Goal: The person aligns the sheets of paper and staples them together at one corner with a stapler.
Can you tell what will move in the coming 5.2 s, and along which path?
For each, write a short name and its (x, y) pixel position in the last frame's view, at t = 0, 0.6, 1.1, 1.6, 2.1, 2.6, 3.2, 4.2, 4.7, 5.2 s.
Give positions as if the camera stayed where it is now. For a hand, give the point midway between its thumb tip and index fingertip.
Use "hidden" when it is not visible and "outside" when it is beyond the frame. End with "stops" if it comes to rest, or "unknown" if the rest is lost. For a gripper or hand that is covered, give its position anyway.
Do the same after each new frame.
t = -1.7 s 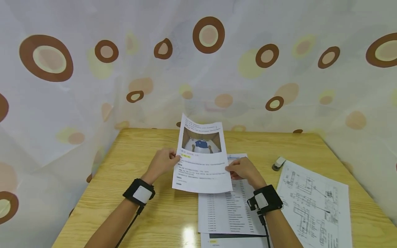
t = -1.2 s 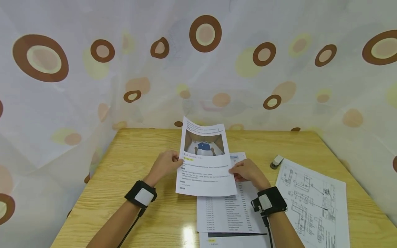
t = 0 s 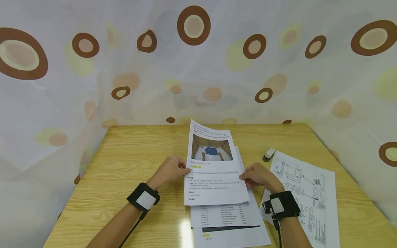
printed sheet with photo: (213, 165) (217, 171) (220, 175) (222, 178) (220, 180) stops
left hand: (193, 170) (197, 176) (199, 178) (202, 181) (199, 179) (217, 173) (254, 176) (264, 172) (269, 172) (276, 175)
right hand: (243, 176) (247, 182) (250, 186) (251, 188) (251, 188) (253, 188) (261, 183) (295, 181) unknown

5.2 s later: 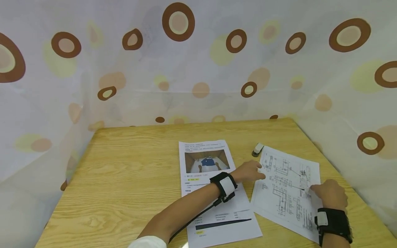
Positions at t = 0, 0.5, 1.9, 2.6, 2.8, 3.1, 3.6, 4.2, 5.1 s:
technical drawing sheet: (287, 188) (288, 188) (288, 184) (268, 175) (260, 173) (248, 170) (234, 167) (221, 167) (211, 173)
left hand: (265, 169) (267, 172) (264, 170) (245, 165) (237, 163) (227, 161) (213, 160) (199, 164) (191, 171)
right hand: (319, 188) (321, 189) (320, 178) (298, 166) (290, 164) (279, 161) (262, 157) (247, 156) (235, 159)

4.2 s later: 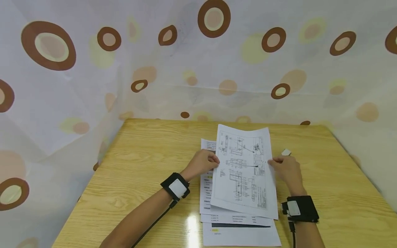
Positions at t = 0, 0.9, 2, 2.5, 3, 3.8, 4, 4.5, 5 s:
technical drawing sheet: (244, 169) (234, 174) (231, 178) (229, 178) (229, 178) hidden hidden hidden hidden
stack of paper sheets: (238, 220) (238, 220) (238, 220) (238, 220) (238, 220) (233, 187) stops
left hand: (222, 163) (213, 169) (209, 168) (204, 165) (207, 163) (207, 167) (208, 166) (209, 156) (209, 158)
right hand: (273, 160) (259, 162) (258, 165) (263, 165) (259, 167) (262, 175) (261, 175) (259, 169) (258, 170)

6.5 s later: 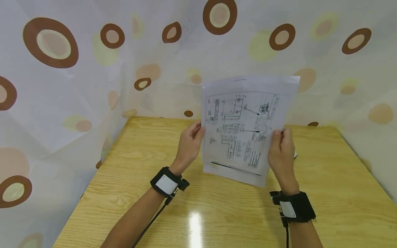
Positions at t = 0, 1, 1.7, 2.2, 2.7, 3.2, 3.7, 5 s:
stack of paper sheets: hidden (242, 134) (238, 139) (238, 139) (238, 140) (236, 147) (231, 158) (230, 175)

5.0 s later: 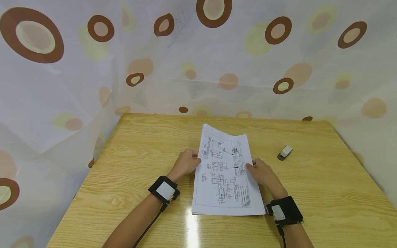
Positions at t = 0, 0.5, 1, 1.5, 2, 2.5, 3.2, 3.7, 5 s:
small white stapler: (285, 152) (285, 152) (285, 152) (281, 154) (281, 154) (281, 154) (279, 152) (277, 150) (258, 144)
right hand: (251, 163) (256, 165) (276, 157) (285, 152) (285, 152) (285, 151) (283, 150) (282, 149) (264, 144)

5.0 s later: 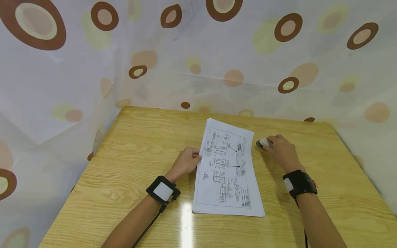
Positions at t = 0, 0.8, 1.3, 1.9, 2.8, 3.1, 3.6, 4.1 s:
small white stapler: (263, 143) (258, 142) (254, 141) (250, 141) (246, 141) (245, 142) (243, 141) hidden
right hand: (267, 143) (262, 143) (257, 142) (253, 141) (249, 142) (247, 142) (243, 128) (234, 125)

